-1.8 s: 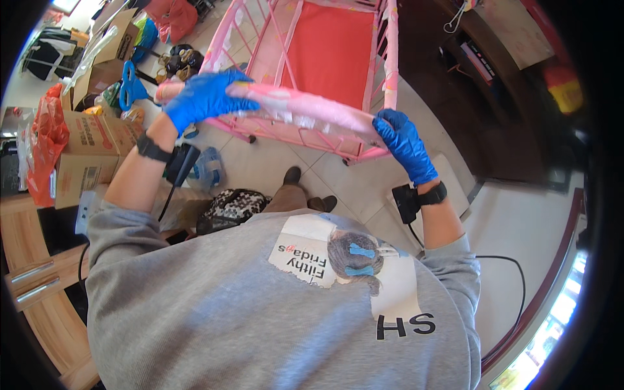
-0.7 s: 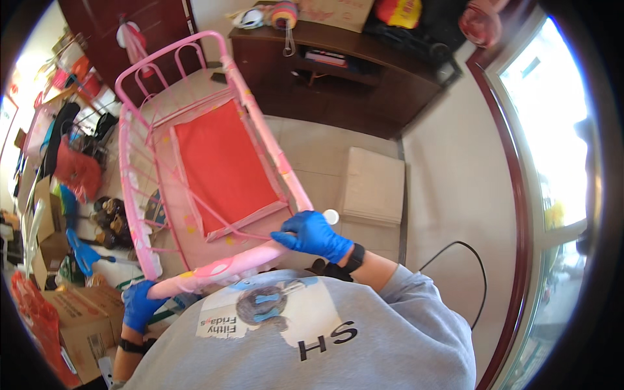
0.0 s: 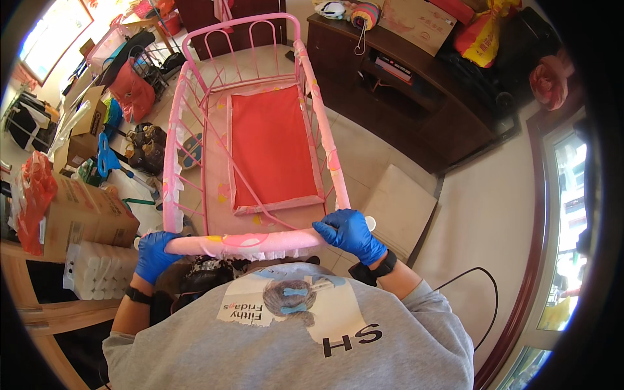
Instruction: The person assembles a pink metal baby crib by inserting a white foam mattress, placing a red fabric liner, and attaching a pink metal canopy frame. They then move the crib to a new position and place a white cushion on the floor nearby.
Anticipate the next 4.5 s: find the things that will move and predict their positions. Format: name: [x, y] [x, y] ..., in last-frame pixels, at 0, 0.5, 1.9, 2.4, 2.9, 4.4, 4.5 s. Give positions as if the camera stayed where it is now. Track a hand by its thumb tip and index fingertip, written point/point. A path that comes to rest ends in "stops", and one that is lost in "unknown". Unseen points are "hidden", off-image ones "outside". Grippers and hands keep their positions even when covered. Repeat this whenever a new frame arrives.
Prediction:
pink metal baby crib: [261, 151] [259, 153] [227, 167] [207, 202] [229, 189] [263, 168] [261, 168]
left hand: [185, 250]/[176, 241] [179, 246]/[172, 236] [181, 249]/[173, 233] [186, 249]/[177, 235] [217, 252]/[205, 240] [207, 152]/[206, 156] [208, 149]/[207, 154]
right hand: [315, 226]/[324, 228] [306, 224]/[315, 227] [322, 209]/[330, 216] [336, 203]/[340, 213] [360, 198]/[359, 201] [265, 241]/[267, 229] [265, 241]/[267, 230]

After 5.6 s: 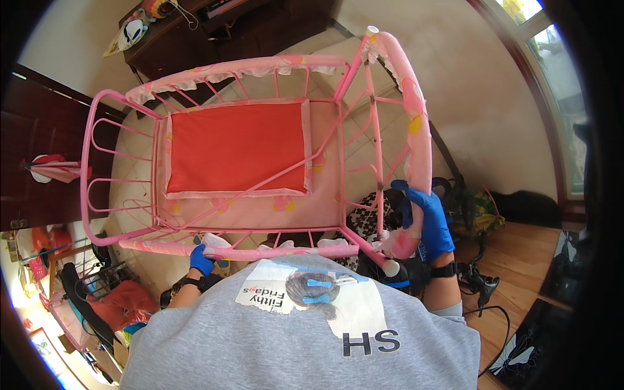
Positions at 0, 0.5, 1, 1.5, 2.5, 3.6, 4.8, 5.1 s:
pink metal baby crib: [249, 159] [225, 156] [223, 134] [235, 110] [240, 103] [257, 98] [254, 90] [251, 91]
left hand: [202, 243]/[207, 242] [195, 227]/[201, 229] [194, 187]/[199, 188] [209, 138]/[212, 140] [221, 121]/[224, 124] [215, 119]/[218, 121] [213, 121]/[217, 125] [213, 122]/[216, 125]
right hand: [412, 194]/[399, 188] [403, 197]/[394, 190] [387, 192]/[377, 185] [373, 181]/[369, 176] [378, 188]/[377, 183] [357, 190]/[357, 194] [363, 222]/[371, 222] [368, 224]/[376, 225]

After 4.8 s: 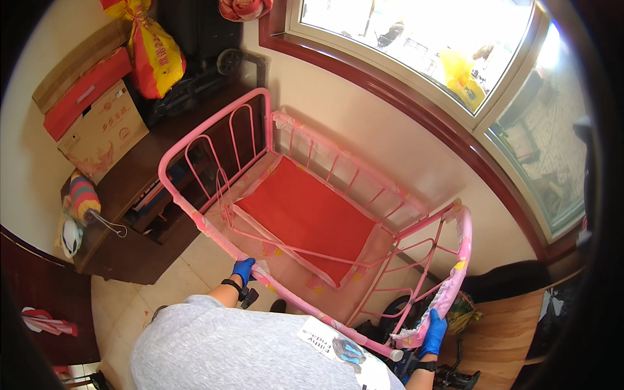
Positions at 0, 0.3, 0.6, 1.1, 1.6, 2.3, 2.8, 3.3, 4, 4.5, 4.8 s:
left hand: [253, 258]/[254, 261] [255, 260]/[256, 262] [255, 260]/[254, 262] [247, 264]/[247, 274] [231, 290]/[231, 292] [256, 277]/[248, 278] [260, 261]/[263, 267] [265, 260]/[266, 263] [268, 256]/[270, 264] [271, 263]/[273, 271] [271, 267]/[269, 276]
right hand: [434, 310]/[433, 308] [435, 310]/[435, 308] [434, 312]/[434, 308] [438, 304]/[437, 299] [446, 297]/[447, 288] [427, 313]/[429, 307] [430, 314]/[432, 309] [430, 312]/[433, 307] [436, 311]/[439, 307] [435, 313]/[441, 309] [440, 313]/[451, 307]

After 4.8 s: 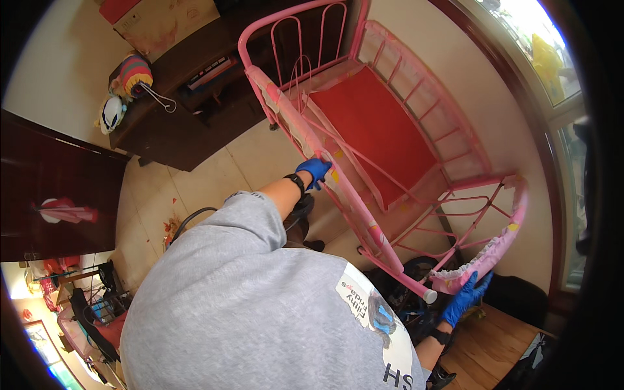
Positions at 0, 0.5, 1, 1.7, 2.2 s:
pink metal baby crib: [371, 151] [360, 142] stops
pink metal canopy rod: [363, 158] [363, 158] [347, 146] [350, 135] [382, 100]
left hand: [331, 164]/[325, 174] [297, 90]/[300, 94] [303, 110]/[301, 115] [343, 63]/[345, 70] [297, 68]/[303, 65]
right hand: [480, 273]/[488, 272] [416, 194]/[414, 187] [351, 161]/[354, 159] [373, 143]/[375, 141] [394, 113]/[395, 119]

